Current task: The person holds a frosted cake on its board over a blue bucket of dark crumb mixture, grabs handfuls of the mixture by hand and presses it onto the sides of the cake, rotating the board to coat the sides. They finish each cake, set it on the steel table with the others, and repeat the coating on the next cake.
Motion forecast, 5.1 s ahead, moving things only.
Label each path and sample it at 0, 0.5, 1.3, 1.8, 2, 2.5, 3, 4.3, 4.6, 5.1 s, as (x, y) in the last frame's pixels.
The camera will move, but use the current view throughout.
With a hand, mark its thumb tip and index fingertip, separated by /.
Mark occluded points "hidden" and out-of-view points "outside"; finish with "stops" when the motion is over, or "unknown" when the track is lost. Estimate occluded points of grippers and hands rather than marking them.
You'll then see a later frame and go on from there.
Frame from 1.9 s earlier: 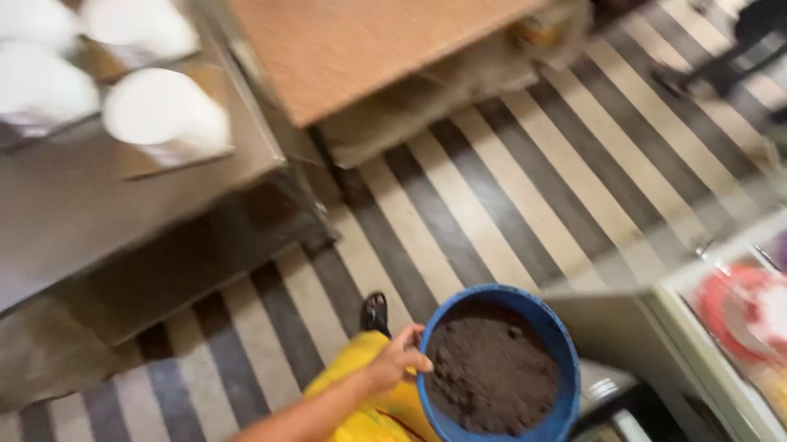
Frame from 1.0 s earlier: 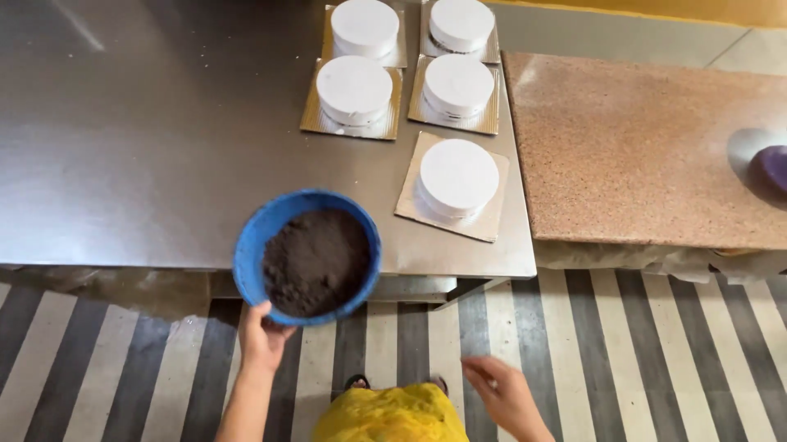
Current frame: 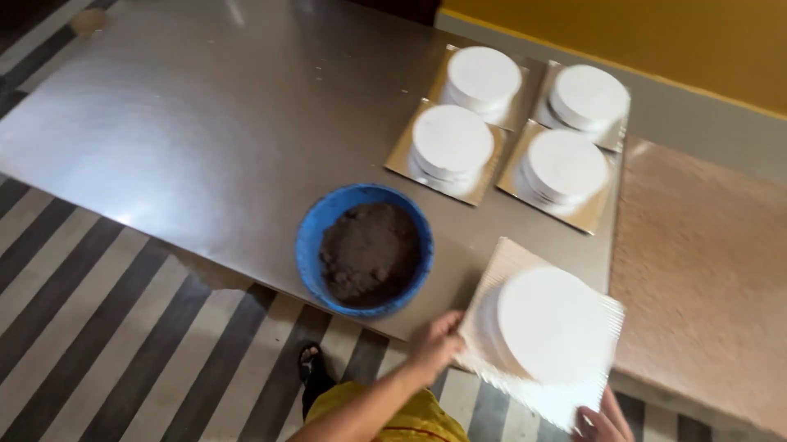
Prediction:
white frosted cake on a square foil board: (548, 327) (282, 264) (266, 223) (301, 209) (316, 212) (305, 186) (301, 210) (291, 219) (308, 212) (306, 192)
left hand: (464, 343)/(472, 325) (219, 245)/(246, 253) (208, 202)/(237, 206) (244, 189)/(275, 198) (247, 199)/(279, 203) (244, 155)/(271, 165) (208, 239)/(244, 220) (239, 201)/(268, 208) (239, 213)/(274, 211) (241, 180)/(268, 180)
right hand: (591, 405)/(594, 371) (393, 265)/(407, 255) (366, 215)/(359, 213) (385, 217)/(371, 201) (402, 214)/(399, 203) (383, 243)/(371, 219) (381, 210)/(364, 207) (381, 210)/(359, 202) (399, 210)/(397, 201) (384, 245)/(372, 223)

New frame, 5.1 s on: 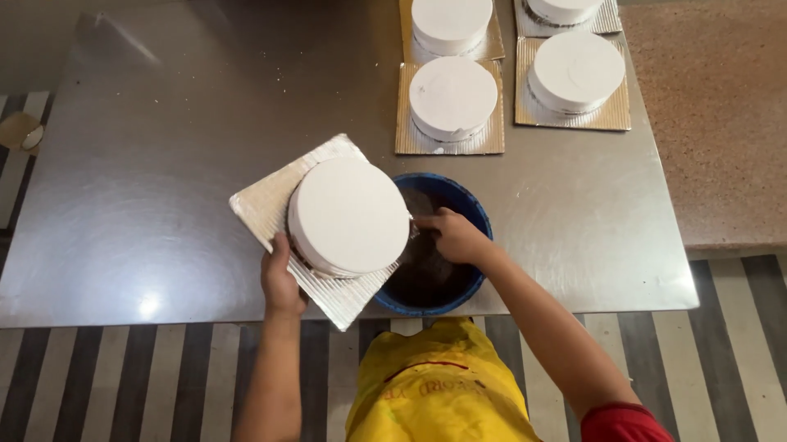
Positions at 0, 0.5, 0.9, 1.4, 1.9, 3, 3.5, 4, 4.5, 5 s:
white frosted cake on a square foil board: (349, 220) (375, 252) (359, 293) (342, 281) (349, 257) (342, 225) (377, 283) (343, 289) (337, 273) (363, 243)
left hand: (282, 238)/(302, 223) (312, 344)/(331, 297) (291, 307)/(323, 292) (279, 290)/(295, 276) (278, 258)/(308, 252) (280, 269)/(294, 247) (292, 305)/(326, 290) (285, 302)/(302, 290) (267, 267)/(294, 260) (302, 283)/(323, 263)
right hand: (441, 234)/(419, 218) (426, 202)/(409, 202) (422, 217)/(425, 205) (420, 264)/(419, 248) (429, 199)/(401, 199) (434, 235)/(423, 224) (393, 202)/(394, 206) (421, 275)/(409, 239) (427, 197)/(410, 202) (449, 219)/(436, 202)

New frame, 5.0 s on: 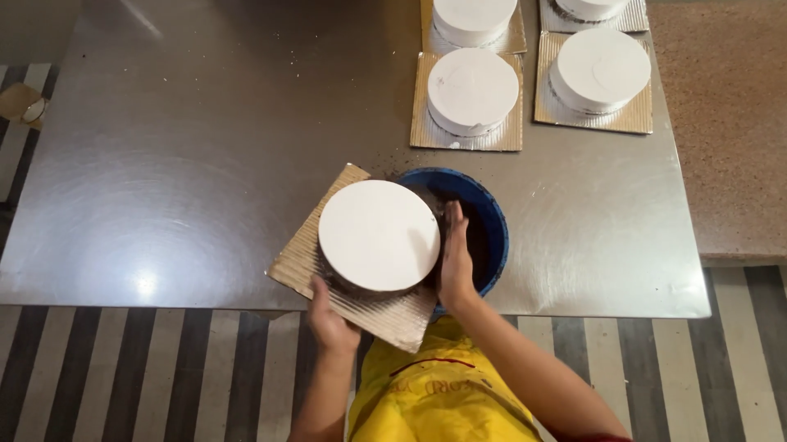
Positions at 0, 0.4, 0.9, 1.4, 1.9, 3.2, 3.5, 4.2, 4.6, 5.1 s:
blue bucket of dark crumbs: (440, 239) (440, 239) (440, 239) (440, 239) (440, 239) (440, 239) (420, 237) (418, 204) stops
white frosted cake on a square foil board: (378, 238) (370, 232) (351, 228) (340, 244) (325, 307) (141, 77) (154, 19) stops
white frosted cake on a square foil board: (472, 93) (472, 93) (472, 93) (472, 93) (472, 93) (472, 93) (472, 93) (457, 107) (381, 140) (313, 188)
left hand: (312, 275)/(334, 255) (289, 215)/(314, 214) (282, 260)/(298, 242) (274, 300)/(289, 277) (236, 324)/(260, 315) (156, 123)/(154, 123) (196, 100)/(190, 93) (399, 138)/(400, 128) (309, 163)/(329, 154) (243, 202)/(271, 195)
right hand: (466, 218)/(452, 199) (442, 210)/(421, 183) (444, 246)/(432, 228) (450, 266)/(446, 254) (485, 291)/(478, 281) unknown

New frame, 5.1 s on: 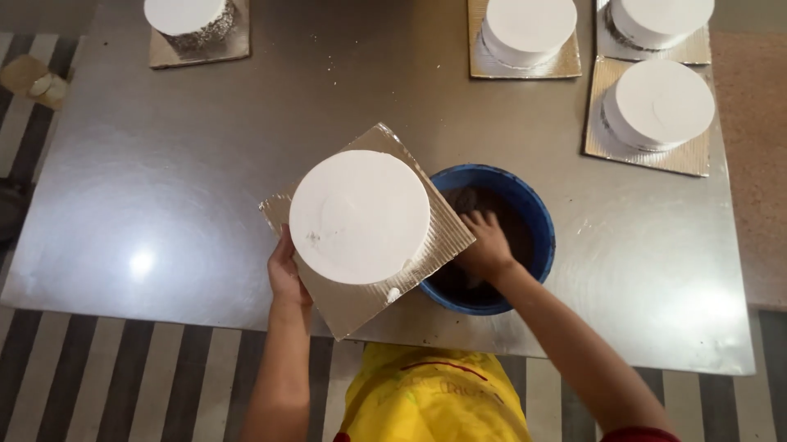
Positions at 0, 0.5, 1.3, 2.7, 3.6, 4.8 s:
white frosted cake on a square foil board: (360, 219) (377, 216) (424, 214) (382, 272) (393, 268) (412, 202)
left hand: (283, 227)/(310, 218) (301, 216)/(327, 209) (344, 221)/(364, 207) (313, 263)/(343, 253) (322, 226)/(356, 231) (325, 197)/(350, 184)
right hand: (450, 249)/(451, 214) (489, 238)/(481, 231) (530, 193)/(521, 177) (460, 241)/(464, 215) (501, 217)/(477, 213) (495, 252)/(479, 224)

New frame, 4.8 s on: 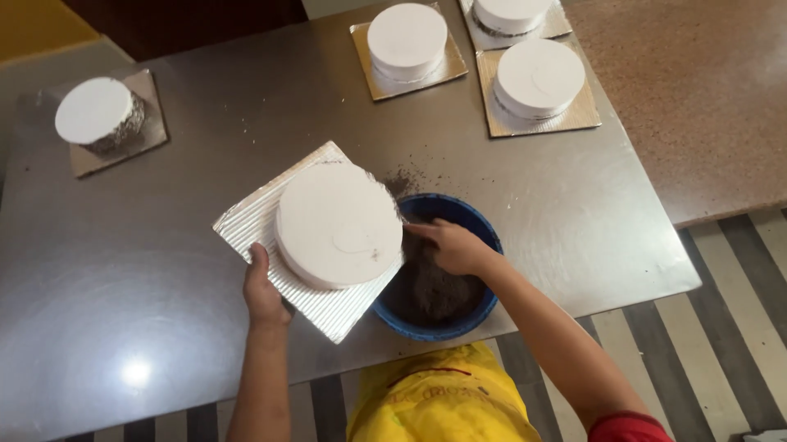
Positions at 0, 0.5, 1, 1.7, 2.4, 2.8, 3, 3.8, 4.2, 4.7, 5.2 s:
white frosted cake on a square foil board: (338, 227) (384, 270) (351, 302) (334, 289) (368, 253) (359, 235) (349, 226) (379, 285) (354, 288) (335, 284) (359, 258)
left hand: (256, 248)/(281, 229) (263, 354)/(308, 306) (280, 318)/(305, 301) (267, 281)/(279, 267) (297, 287)/(318, 267) (283, 229)/(305, 218) (279, 243)/(296, 226) (298, 304)/(332, 287) (278, 296)/(301, 282) (262, 281)/(283, 270) (290, 296)/(318, 272)
right hand: (435, 248)/(414, 228) (413, 211)/(397, 215) (412, 257)/(406, 226) (433, 205)/(414, 210) (457, 205)/(444, 190) (438, 225)/(418, 209) (435, 247)/(415, 230) (406, 220)/(409, 213) (439, 272)/(424, 246) (434, 221)/(422, 225) (451, 241)/(430, 218)

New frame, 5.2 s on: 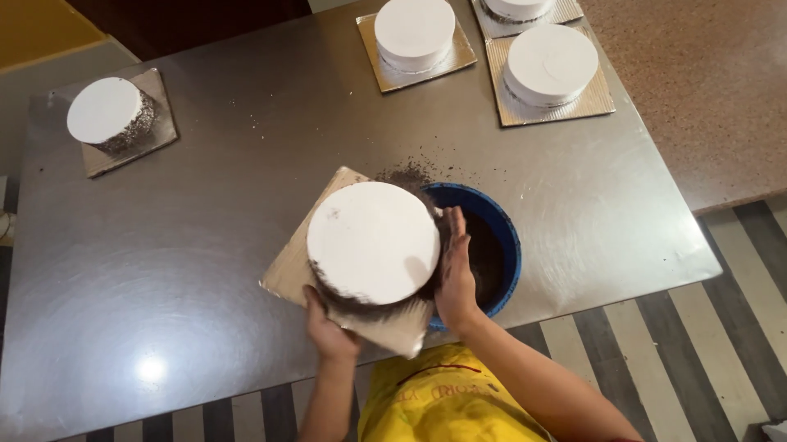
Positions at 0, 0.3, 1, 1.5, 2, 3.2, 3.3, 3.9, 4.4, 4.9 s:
white frosted cake on a square foil board: (373, 247) (369, 249) (362, 233) (352, 247) (347, 253) (418, 271) (401, 278) (218, 220) (216, 104) (216, 91)
left hand: (305, 286)/(331, 262) (289, 264)/(314, 245) (290, 278)/(310, 254) (283, 305)/(300, 274) (278, 305)/(305, 286) (190, 424)/(170, 434) (209, 411)/(198, 394) (200, 262)/(224, 243) (222, 158)/(223, 154) (383, 123)/(360, 107)
right hand: (467, 228)/(444, 205) (455, 193)/(443, 188) (451, 245)/(434, 223) (448, 250)/(435, 225) (485, 272)/(457, 259) (479, 253)/(462, 239) (458, 248)/(442, 238) (378, 261)/(363, 259) (479, 320)/(458, 314) (459, 115)/(465, 93)

